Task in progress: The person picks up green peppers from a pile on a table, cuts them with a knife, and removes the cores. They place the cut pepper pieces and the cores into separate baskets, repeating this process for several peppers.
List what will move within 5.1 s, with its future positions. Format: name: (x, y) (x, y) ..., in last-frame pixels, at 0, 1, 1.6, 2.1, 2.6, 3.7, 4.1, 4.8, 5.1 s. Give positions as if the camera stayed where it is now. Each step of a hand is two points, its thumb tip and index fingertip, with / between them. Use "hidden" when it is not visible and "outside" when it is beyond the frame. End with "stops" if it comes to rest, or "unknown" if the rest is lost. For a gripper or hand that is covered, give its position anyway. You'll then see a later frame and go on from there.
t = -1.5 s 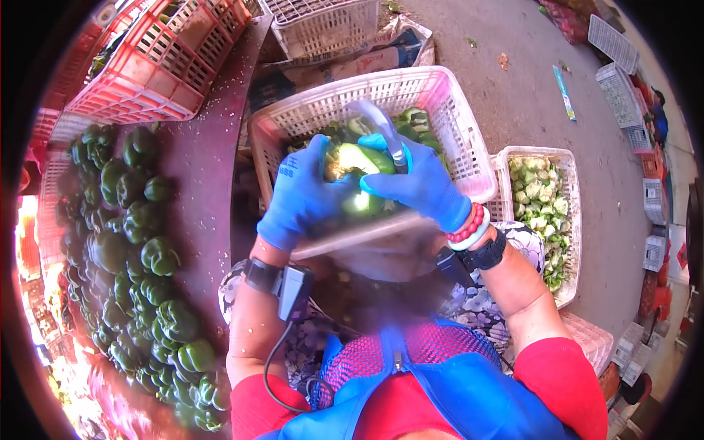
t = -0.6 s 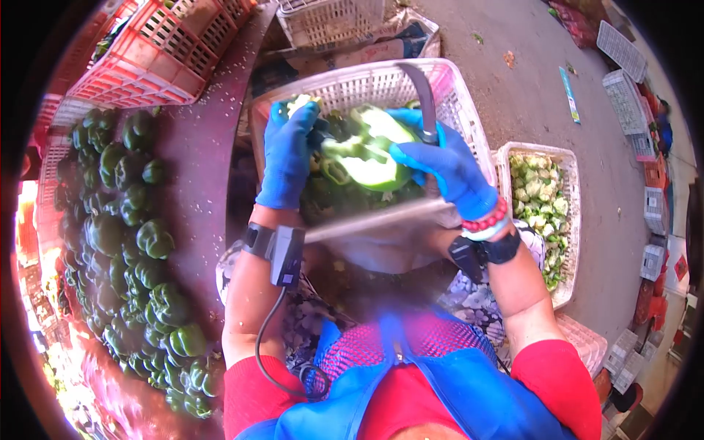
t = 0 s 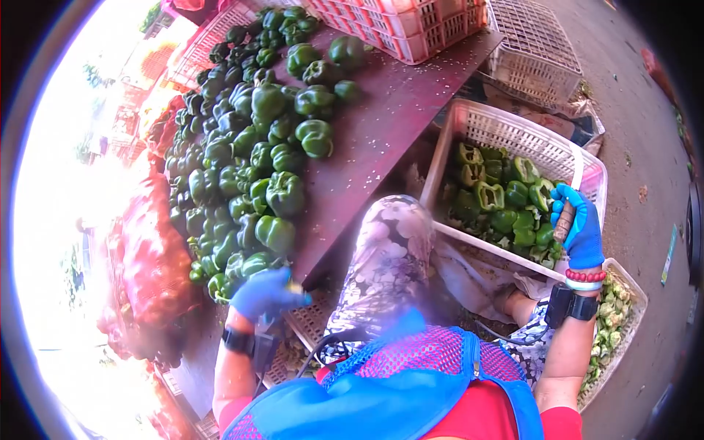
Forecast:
curved knife with wooden handle: (571, 198) (526, 195) (534, 165) (554, 159) (543, 153) (518, 168) (520, 180) (580, 170) (544, 172)
green bell pepper: (315, 137) (498, 180) (505, 186) (473, 130) (485, 125) (508, 147) (479, 119) (482, 126) (489, 126)
left hand: (305, 285)/(289, 274) (491, 190)/(501, 144) (492, 225)/(502, 199) (474, 132)/(482, 133) (481, 126)/(495, 127) (514, 163)/(500, 142) (482, 133)/(472, 112) (471, 125)/(489, 119) (474, 113)/(491, 112)
right hand: (567, 188)/(560, 188) (522, 169)/(504, 160) (523, 206)/(513, 149) (542, 160)/(537, 166) (533, 155)/(520, 142) (510, 179)/(520, 158) (499, 196)/(511, 184) (575, 172)/(545, 156) (529, 170)/(524, 163)

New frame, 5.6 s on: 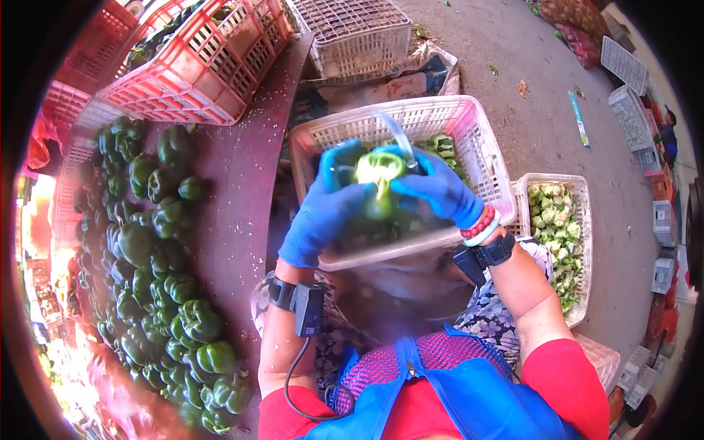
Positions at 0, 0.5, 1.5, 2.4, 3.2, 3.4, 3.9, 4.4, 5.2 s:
curved knife with wooden handle: (408, 157) (400, 172) (398, 167) (414, 161) (397, 158) (388, 160) (404, 145) (406, 148) (401, 153)
green bell pepper: (380, 176) (376, 198) (368, 178) (380, 183) (366, 175) (365, 173) (377, 186) (370, 169) (370, 180)
left hand: (371, 184)/(363, 151) (384, 210)/(377, 185) (364, 198)/(350, 196) (381, 198)/(382, 192) (361, 186)/(358, 191) (360, 185)/(350, 192) (361, 197)/(363, 190) (348, 171)/(347, 177) (378, 198)/(374, 172)
right hand: (394, 181)/(379, 156) (384, 216)/(365, 180) (393, 190)/(380, 183) (399, 191)/(385, 177) (379, 200)/(369, 178) (369, 177)/(361, 155) (391, 195)/(388, 191) (394, 187)/(386, 184) (378, 165)/(367, 162)

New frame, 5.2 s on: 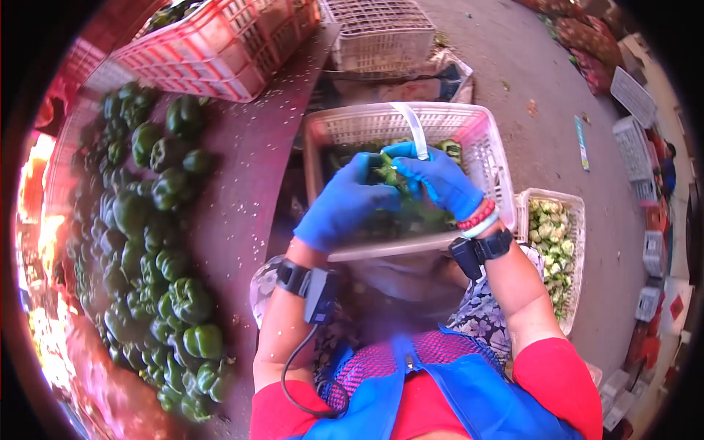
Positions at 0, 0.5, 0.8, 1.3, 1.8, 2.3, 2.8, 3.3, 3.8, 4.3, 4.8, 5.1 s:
curved knife with wooden handle: (421, 150) (418, 149) (425, 152) (427, 155) (427, 167) (434, 161) (428, 163) (426, 160) (433, 177) (415, 187) (439, 172) (429, 165)
green bell pepper: (389, 172) (383, 166) (393, 172) (398, 163) (398, 188) (407, 176) (408, 167) (315, 206) hidden hidden hidden hidden
large green bell pepper: (190, 300) (190, 300) (190, 300) (190, 300) (190, 300) (190, 300) (190, 300) (190, 300) (190, 300) (207, 267) (391, 176) (378, 167)
left hand: (397, 189)/(395, 165) (393, 172)/(389, 161) (404, 183)/(400, 170) (388, 151)/(394, 165) (409, 194)/(413, 176) (390, 147)/(404, 160) (390, 143)/(409, 173) (298, 187)/(327, 202) (207, 325)/(178, 314) (192, 269)/(198, 252) (413, 218)/(364, 154) (399, 193)/(357, 152)
right hand: (399, 159)/(386, 154) (393, 160)/(386, 156) (405, 159)/(391, 162) (401, 161)/(388, 162) (399, 177)/(394, 175) (412, 161)/(401, 172) (399, 179)/(396, 172) (417, 194)/(410, 176) (417, 182)/(404, 180) (399, 196)/(382, 188) (415, 200)/(404, 138) (406, 194)/(413, 142)

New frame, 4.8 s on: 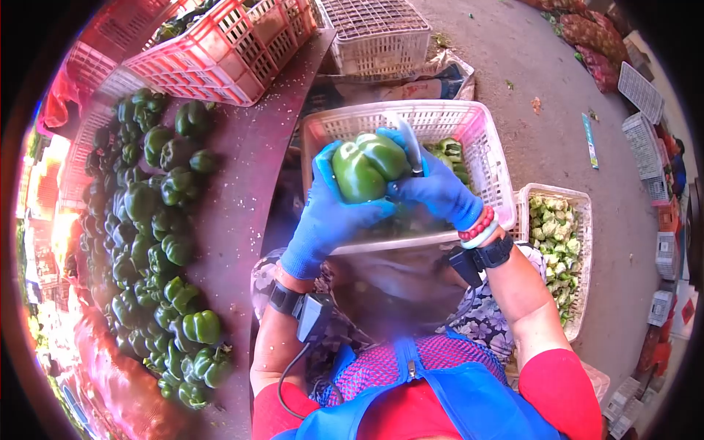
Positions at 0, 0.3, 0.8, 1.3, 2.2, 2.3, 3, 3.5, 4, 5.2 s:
curved knife with wooden handle: (415, 161) (409, 156) (419, 175) (401, 174) hidden hidden (454, 156) (444, 158) (435, 160) (469, 142)
large green bell pepper: (368, 167) (358, 160) (337, 142) (379, 152) (382, 182) (383, 183) (390, 187) (395, 166) (400, 172) (426, 159)
left hand: (387, 207)/(342, 148) (373, 183)/(338, 147) (332, 150)/(337, 127) (394, 175)/(359, 144) (380, 210)/(375, 160) (372, 209)/(376, 162) (312, 186)/(349, 166) (387, 187)/(375, 153) (400, 178)/(390, 160) (376, 166)/(367, 153)
right hand: (388, 188)/(381, 130) (385, 184)/(394, 135) (400, 186)/(387, 170) (390, 185)/(418, 134) (391, 213)/(381, 153) (396, 210)/(386, 150) (452, 174)/(395, 163) (399, 190)/(403, 142) (403, 184)/(407, 138) (445, 151)/(446, 152)

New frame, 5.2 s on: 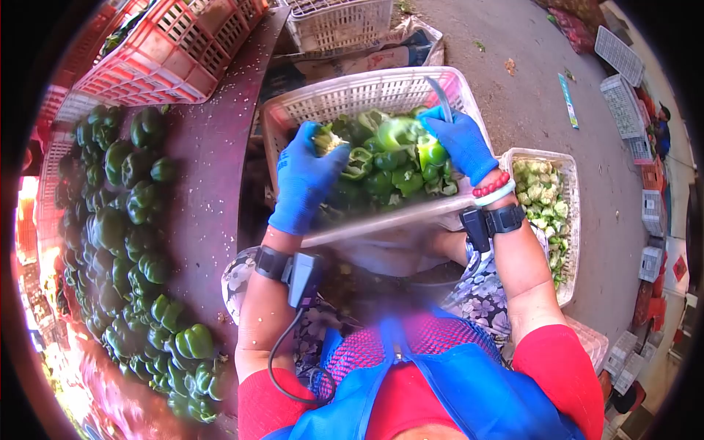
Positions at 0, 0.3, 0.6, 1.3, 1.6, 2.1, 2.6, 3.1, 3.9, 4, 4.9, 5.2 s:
curved knife with wooden handle: (447, 111) (394, 137) (390, 147) (449, 124) (418, 145) (399, 140) (395, 136) (408, 128) (401, 139) (398, 142) (433, 122) (398, 147)
glossy green bell pepper: (195, 342) (195, 342) (195, 342) (195, 342) (189, 342) (188, 325) (357, 155) (374, 157) (361, 139) (364, 146) (411, 136) hidden
left hand: (345, 149)/(333, 135) (377, 163)/(368, 144) (375, 176)/(362, 159) (246, 397)/(231, 388) (199, 333)/(177, 342) (182, 334)/(173, 334) (354, 181)/(338, 138) (353, 167)/(359, 141) (370, 154)/(347, 143) (370, 155)/(353, 143) (366, 159)/(355, 150) (392, 175)/(380, 167)
right hand: (421, 123)/(422, 124) (369, 156)/(370, 142) (362, 171)/(371, 155) (443, 101)/(430, 99) (413, 122)/(394, 134) (391, 136)/(376, 150) (366, 183)/(360, 126) (392, 165)/(379, 131) (384, 143)/(374, 135) (380, 153)/(368, 144) (417, 138)/(428, 113) (376, 167)/(374, 157)

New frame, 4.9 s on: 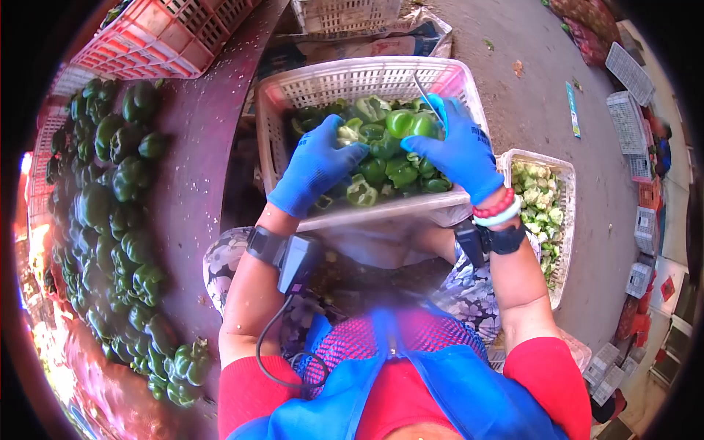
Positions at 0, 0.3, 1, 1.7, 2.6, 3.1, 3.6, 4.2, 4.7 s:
curved knife with wooden handle: (436, 113) (396, 136) (378, 130) (364, 131) (374, 121) (360, 133) (343, 147) (384, 124) (392, 115)
split green bell pepper: (147, 284) (147, 284) (147, 284) (147, 284) (147, 284) (147, 284) (136, 256) (323, 122) (298, 117)
left hand: (360, 146)/(350, 135) (387, 164)/(375, 155) (370, 162)/(355, 150) (352, 142)/(347, 142) (337, 144)/(320, 133) (175, 330)/(147, 318) (124, 267)/(128, 248) (307, 114)/(325, 108) (321, 130)/(310, 107)
right hand: (417, 128)/(430, 103) (370, 155)/(369, 144) (361, 148)/(362, 136) (352, 147)/(362, 131) (361, 143)/(347, 142) (363, 149)/(373, 142) (324, 177)/(320, 163) (339, 143)/(348, 118) (366, 144)/(391, 106)

